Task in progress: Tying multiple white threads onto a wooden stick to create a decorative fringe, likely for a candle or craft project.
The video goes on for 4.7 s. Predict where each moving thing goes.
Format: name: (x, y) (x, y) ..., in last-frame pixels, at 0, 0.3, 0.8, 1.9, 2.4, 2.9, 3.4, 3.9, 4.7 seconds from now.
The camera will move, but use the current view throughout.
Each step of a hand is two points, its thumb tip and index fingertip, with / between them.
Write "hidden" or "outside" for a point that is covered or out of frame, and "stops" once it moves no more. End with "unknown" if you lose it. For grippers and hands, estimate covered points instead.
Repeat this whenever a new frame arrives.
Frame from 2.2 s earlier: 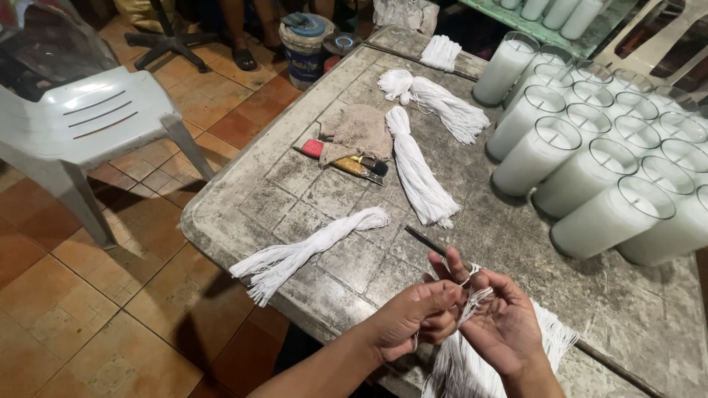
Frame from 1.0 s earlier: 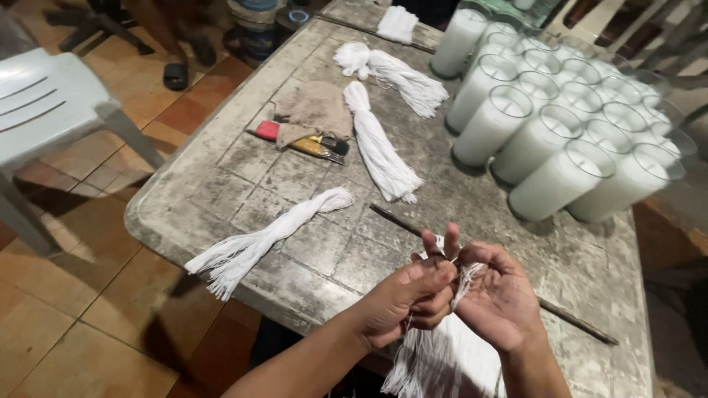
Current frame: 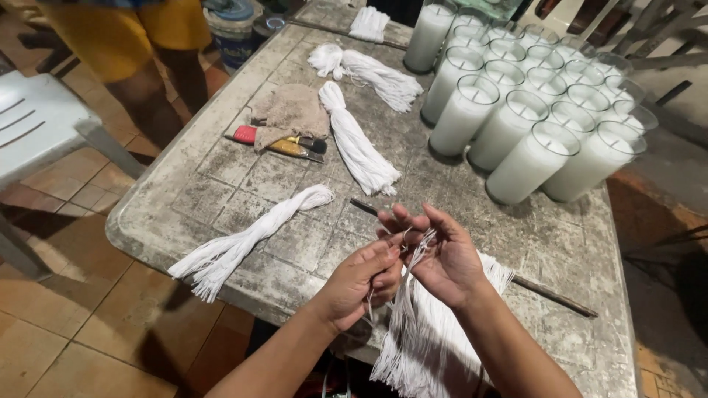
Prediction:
small bunch of loose white threads: (416, 251) (425, 257) (452, 268) (445, 307) (469, 274) (422, 246) (363, 229) (352, 202) (344, 204)
left hand: (398, 252)/(413, 239) (407, 254)/(425, 241) (439, 267)/(447, 270) (425, 300)/(444, 296) (345, 295)/(355, 308) (281, 214)/(275, 198) (293, 218)/(288, 207) (287, 212)/(283, 203) (286, 213)/(282, 204)
right hand: (424, 207)/(421, 227) (435, 213)/(432, 230) (461, 224)/(464, 246) (458, 257)/(462, 281) (535, 216)/(540, 237) (430, 178)/(410, 190) (336, 203)/(337, 203) (325, 210)/(329, 198) (319, 202)/(322, 203)

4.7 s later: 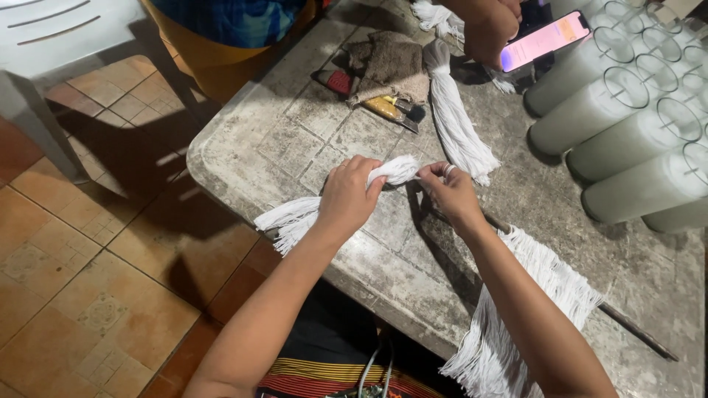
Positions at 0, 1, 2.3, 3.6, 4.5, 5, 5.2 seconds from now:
twisted bundle of white threads: (335, 196) (344, 195) (417, 263) (404, 219) (397, 223) stops
small bunch of loose white threads: (447, 182) (452, 179) (528, 307) outside (510, 299) (475, 284) (480, 279)
left hand: (384, 179)/(379, 167) (389, 172)/(386, 158) (445, 280)/(455, 269) (441, 223)/(451, 190) (412, 265)/(414, 259) (425, 268)/(421, 249) (436, 272)/(429, 275)
right hand: (419, 174)/(419, 175) (425, 161)/(424, 170) (495, 306)/(504, 292) outside (515, 313)/(521, 310) (447, 287)/(454, 281) (444, 288)/(451, 271)

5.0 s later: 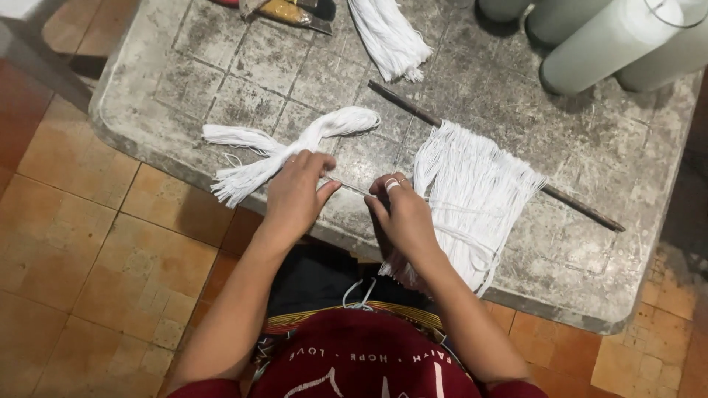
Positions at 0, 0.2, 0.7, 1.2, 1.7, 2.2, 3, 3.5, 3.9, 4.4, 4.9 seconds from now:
small bunch of loose white threads: (393, 193) (392, 189) (401, 198) (401, 205) (409, 200) (409, 210) (523, 207) (503, 193) (427, 179) (394, 182) (396, 203)
left hand: (339, 187)/(332, 169) (345, 190)/(339, 194) (377, 196)/(381, 183) (387, 202)/(384, 201) (362, 180)/(365, 181) (388, 207)/(365, 189) (324, 180)/(323, 168) (328, 187)/(332, 185) (354, 178)/(351, 174) (368, 211)/(377, 208) (392, 191)/(398, 186)
right hand: (367, 201)/(375, 193) (358, 203)/(366, 186) (373, 205)/(375, 214) (376, 215)/(373, 219) (386, 202)/(377, 207) (390, 210)/(380, 206) (568, 168)/(555, 163) (553, 178)/(541, 186) (414, 204)/(431, 180) (374, 182)/(376, 166) (403, 197)/(406, 183)

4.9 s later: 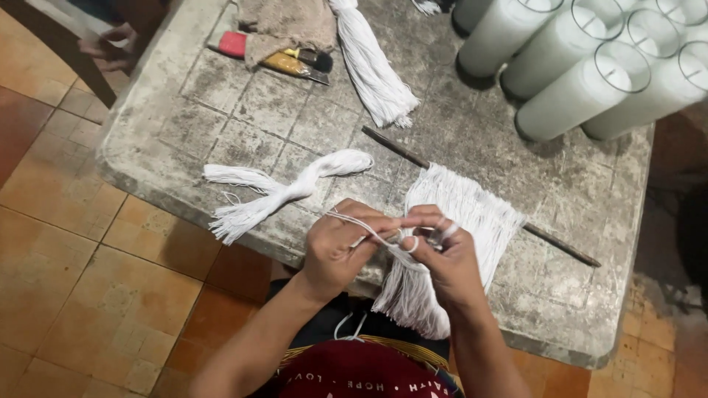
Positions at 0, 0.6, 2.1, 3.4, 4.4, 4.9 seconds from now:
small bunch of loose white threads: (393, 243) (407, 234) (393, 236) (397, 236) (401, 245) (419, 245)
left hand: (389, 232)/(395, 228) (401, 229)/(394, 230) (368, 210)/(381, 205) (392, 235)/(387, 226) (391, 249)/(383, 249) (379, 237)/(376, 239)
right hand: (399, 237)/(400, 223) (403, 227)/(406, 219) (406, 219)/(406, 232) (390, 239)/(387, 237) (393, 237)/(390, 242) (418, 246)/(429, 210)

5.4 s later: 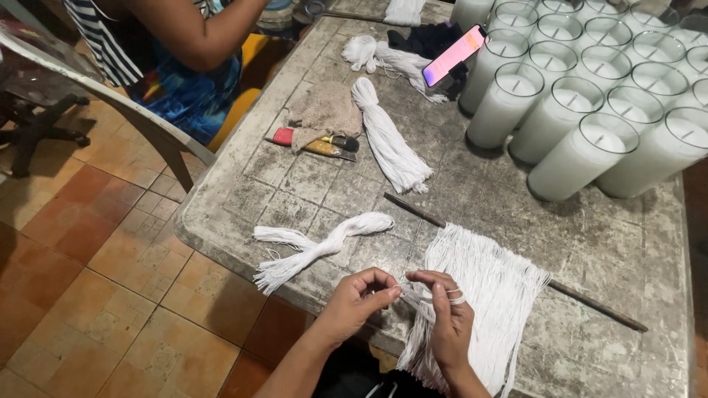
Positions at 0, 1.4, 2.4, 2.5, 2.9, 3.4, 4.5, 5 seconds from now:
small bunch of loose white threads: (420, 295) (407, 297) (407, 301) (400, 297) (404, 268) (395, 273) hidden hidden
left hand: (398, 293)/(398, 293) (403, 299)/(401, 298) (400, 283)/(397, 285) (392, 272)/(390, 274) (385, 259)/(385, 260) (373, 259)/(374, 260) (397, 285)/(395, 287) (401, 284)/(399, 285)
right hand: (435, 285)/(414, 278) (421, 288)/(393, 284) (426, 282)/(404, 301) (430, 272)/(406, 297) (407, 267)/(399, 268) (410, 270)/(402, 274) unknown

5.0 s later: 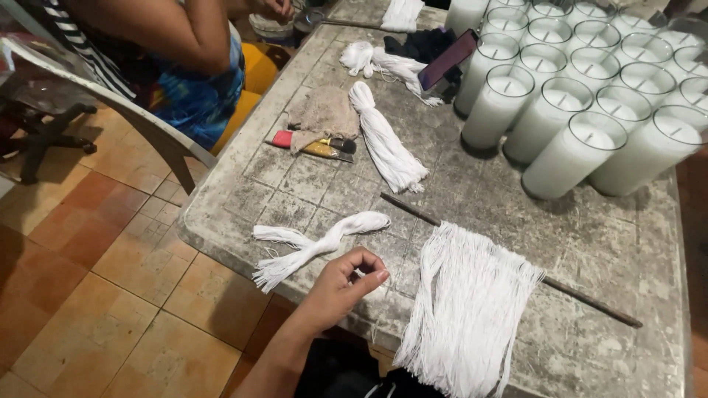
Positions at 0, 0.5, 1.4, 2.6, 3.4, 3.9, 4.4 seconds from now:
twisted bundle of white threads: (317, 245) (317, 245) (317, 245) (313, 242) (321, 246) (321, 245) (301, 236)
small bunch of loose white threads: hidden (356, 285) (387, 260) (469, 276) (419, 246) (448, 246) (440, 281)
left hand: (384, 274)/(383, 275) (387, 287)/(384, 289) (386, 258)/(382, 253) (370, 231)/(367, 232) (373, 242)/(373, 234) (374, 242)/(377, 235) (407, 266)/(432, 249)

